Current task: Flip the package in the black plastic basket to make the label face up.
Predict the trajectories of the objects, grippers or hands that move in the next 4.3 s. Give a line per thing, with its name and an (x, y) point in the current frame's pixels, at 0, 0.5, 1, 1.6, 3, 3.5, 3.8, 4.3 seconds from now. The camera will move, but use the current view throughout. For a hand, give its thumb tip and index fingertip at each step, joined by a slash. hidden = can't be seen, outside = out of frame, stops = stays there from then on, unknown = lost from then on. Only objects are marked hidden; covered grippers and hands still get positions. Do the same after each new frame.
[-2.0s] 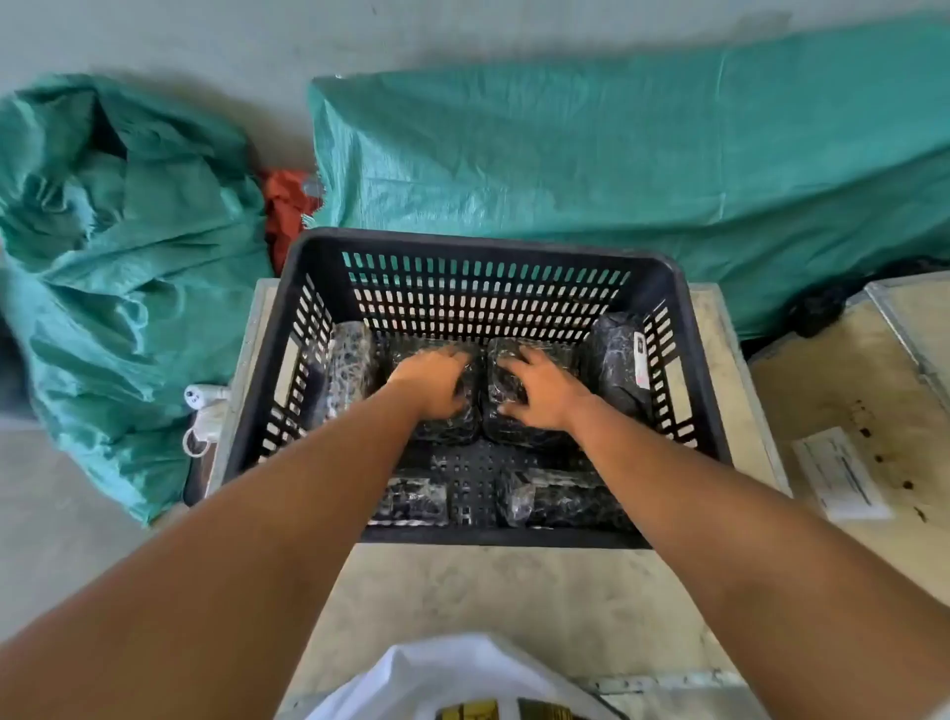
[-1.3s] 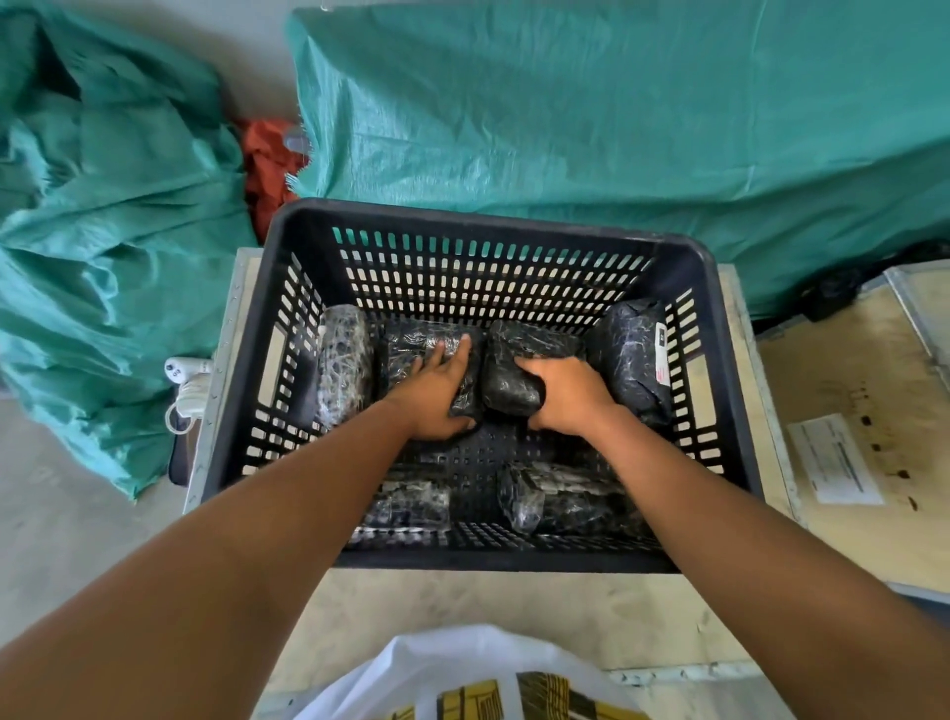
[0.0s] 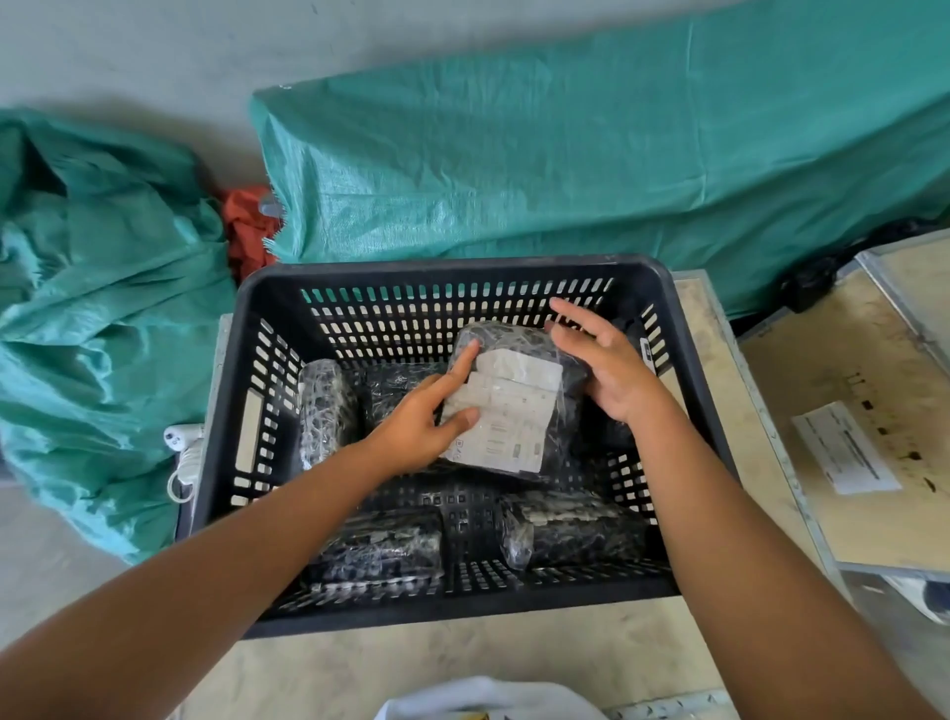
black wrapped package with white label: (514, 401) (511, 391) (515, 415) (518, 414) (541, 494) (541, 494) hidden hidden
dark gray package with red-printed label: (615, 416) (615, 416) (615, 416) (611, 384) (561, 381) (538, 398) (525, 394) (520, 396)
left hand: (479, 410)/(474, 342) (494, 401)/(484, 344) (493, 445)/(488, 385) (511, 453)/(497, 383) (518, 385)/(536, 317) (512, 411)/(503, 325) (502, 419)/(491, 337) (493, 428)/(486, 350)
right hand: (544, 333)/(545, 304) (525, 423)/(529, 342) (543, 433)/(530, 383) (587, 404)/(598, 348) (595, 358)/(605, 305) (546, 421)/(553, 330) (533, 428)/(540, 341) (527, 430)/(533, 349)

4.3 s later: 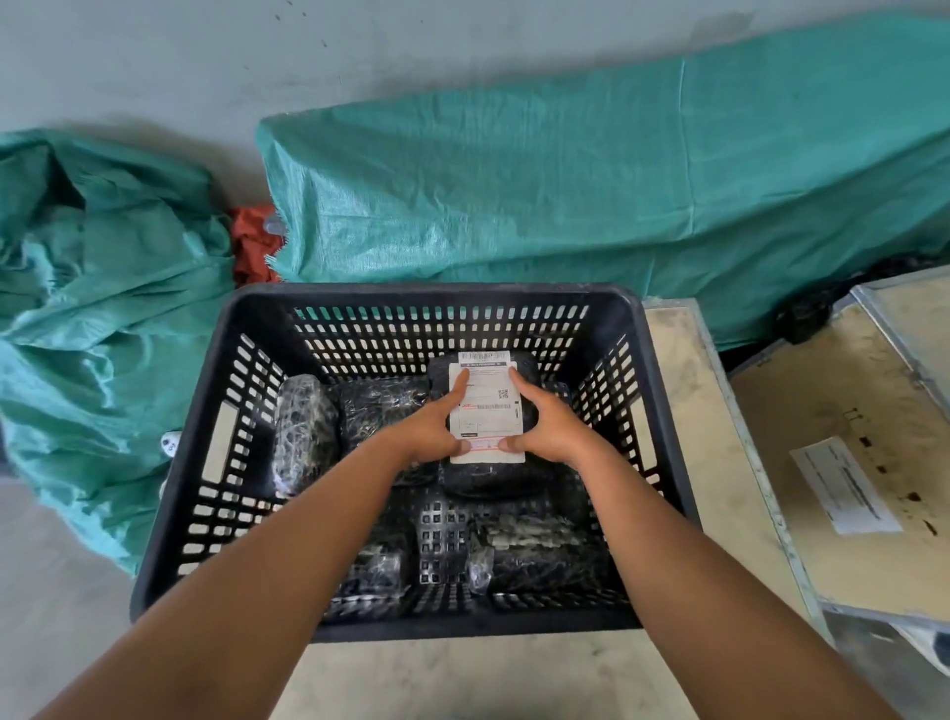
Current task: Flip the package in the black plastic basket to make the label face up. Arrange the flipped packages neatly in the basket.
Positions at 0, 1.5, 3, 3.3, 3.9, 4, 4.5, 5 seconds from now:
dark gray package with red-printed label: (487, 419) (479, 484) stops
black bubble-wrapped package with barcode label: (534, 555) (533, 530) (495, 406) (491, 398) (492, 403) (490, 403) (466, 418) (448, 421)
left hand: (467, 449)/(465, 372) (492, 559)/(526, 482) (469, 450)/(450, 332) (475, 430)/(446, 340) (479, 429)/(448, 345) (478, 431)/(449, 343) (358, 389)/(351, 340) (235, 443)/(235, 397)
right hand: (501, 452)/(512, 372) (558, 528)/(546, 495) (515, 427)/(536, 357) (510, 404)/(516, 347) (501, 419)/(513, 353) (501, 421)/(514, 354) (453, 400)/(450, 353) (371, 494)/(350, 426)

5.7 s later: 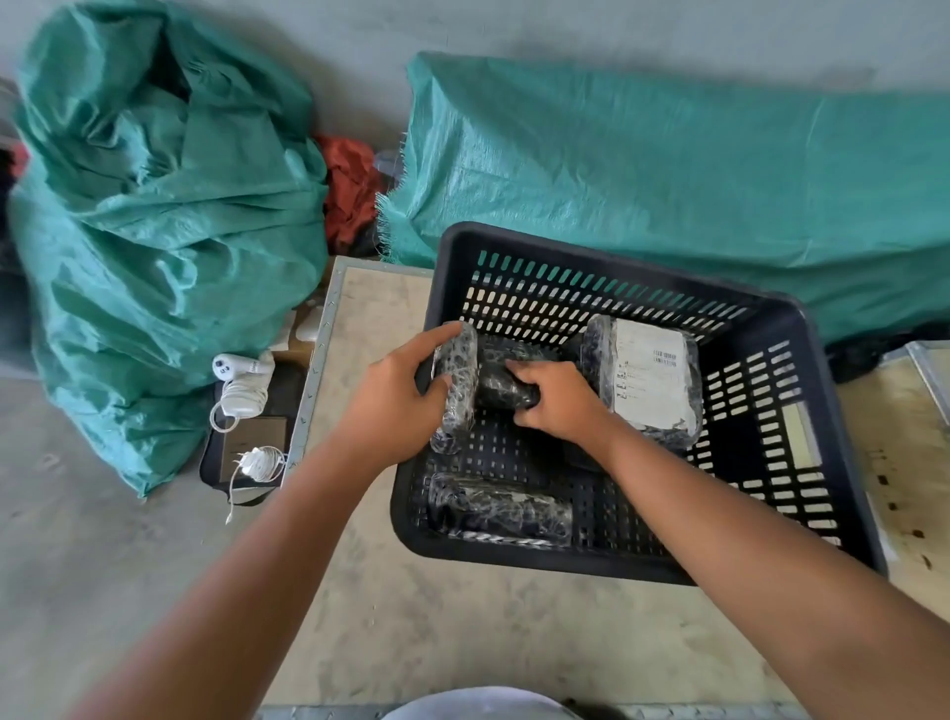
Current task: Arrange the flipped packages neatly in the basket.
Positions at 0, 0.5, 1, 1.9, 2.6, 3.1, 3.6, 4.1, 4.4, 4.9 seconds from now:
black wrapped package with creased label: (505, 379) (565, 360) (611, 346) (551, 369) (516, 388) (513, 390) (515, 390) (511, 430) stops
black bubble-wrapped package with large label: (456, 386) (463, 411) (489, 363) (489, 363) (489, 363) (489, 363) (489, 363) (482, 389) (488, 394) (517, 390)
left hand: (440, 373)/(456, 321) (498, 368)/(500, 287) (559, 352)/(570, 248) (531, 381)/(538, 307) (500, 426)/(484, 366) (483, 398)/(480, 366) (512, 401)/(520, 382) (449, 324)/(456, 266) (448, 323)/(463, 272) (444, 317)/(456, 266)
right hand: (515, 420)/(511, 365) (582, 339)/(572, 297) (672, 250)/(645, 224) (536, 451)/(585, 331) (543, 431)/(553, 392) (538, 429)/(552, 376) (530, 422)/(528, 378) (441, 395)/(466, 333) (437, 420)/(457, 350) (529, 361)/(523, 322)

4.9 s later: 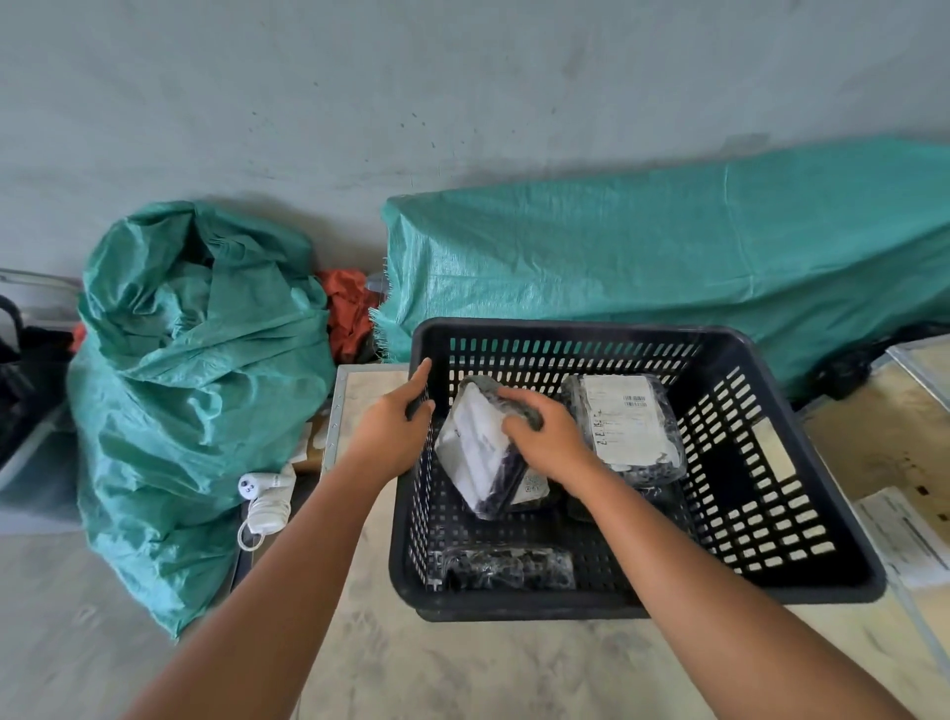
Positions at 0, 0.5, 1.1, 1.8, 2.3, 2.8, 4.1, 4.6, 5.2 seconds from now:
black bubble-wrapped package with large label: (482, 447) (533, 423) (538, 411) (550, 437) (522, 425) (515, 437) (540, 475) stops
black bubble-wrapped package with smooth label: (502, 569) (502, 569) (502, 569) (502, 569) (502, 569) (502, 569) (525, 561) (518, 538) (563, 443)
left hand: (423, 400)/(428, 356) (497, 434)/(502, 354) (498, 437)/(482, 375) (513, 455)/(499, 387) (494, 449)/(488, 383) (491, 462)/(486, 402) (497, 585)/(512, 540) (490, 537)/(513, 475) (538, 406)/(575, 363)
right hand: (504, 424)/(494, 392) (584, 364)/(582, 344) (555, 444)/(574, 351) (550, 458)/(558, 379) (519, 445)/(536, 378) (521, 463)/(530, 402) (561, 581)/(533, 556) (554, 526)/(530, 511) (613, 442)/(606, 389)

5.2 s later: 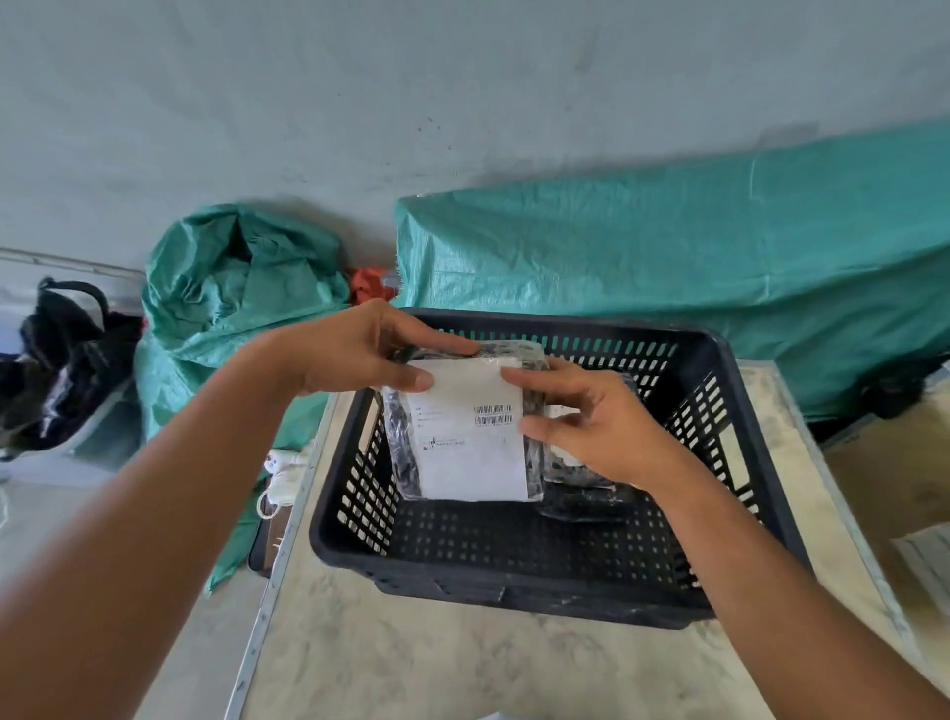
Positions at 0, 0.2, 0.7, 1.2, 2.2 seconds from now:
black bubble-wrapped package with smooth label: (466, 423) (490, 386) (492, 352) (478, 406) (474, 409)
left hand: (433, 384)/(474, 347) (440, 336)/(466, 290) (463, 389)/(448, 299) (461, 439)/(444, 361) (463, 438)/(443, 361)
right hand: (518, 427)/(504, 373) (547, 373)/(536, 313) (507, 360)/(523, 296) (480, 424)/(505, 364) (479, 427)/(502, 374)

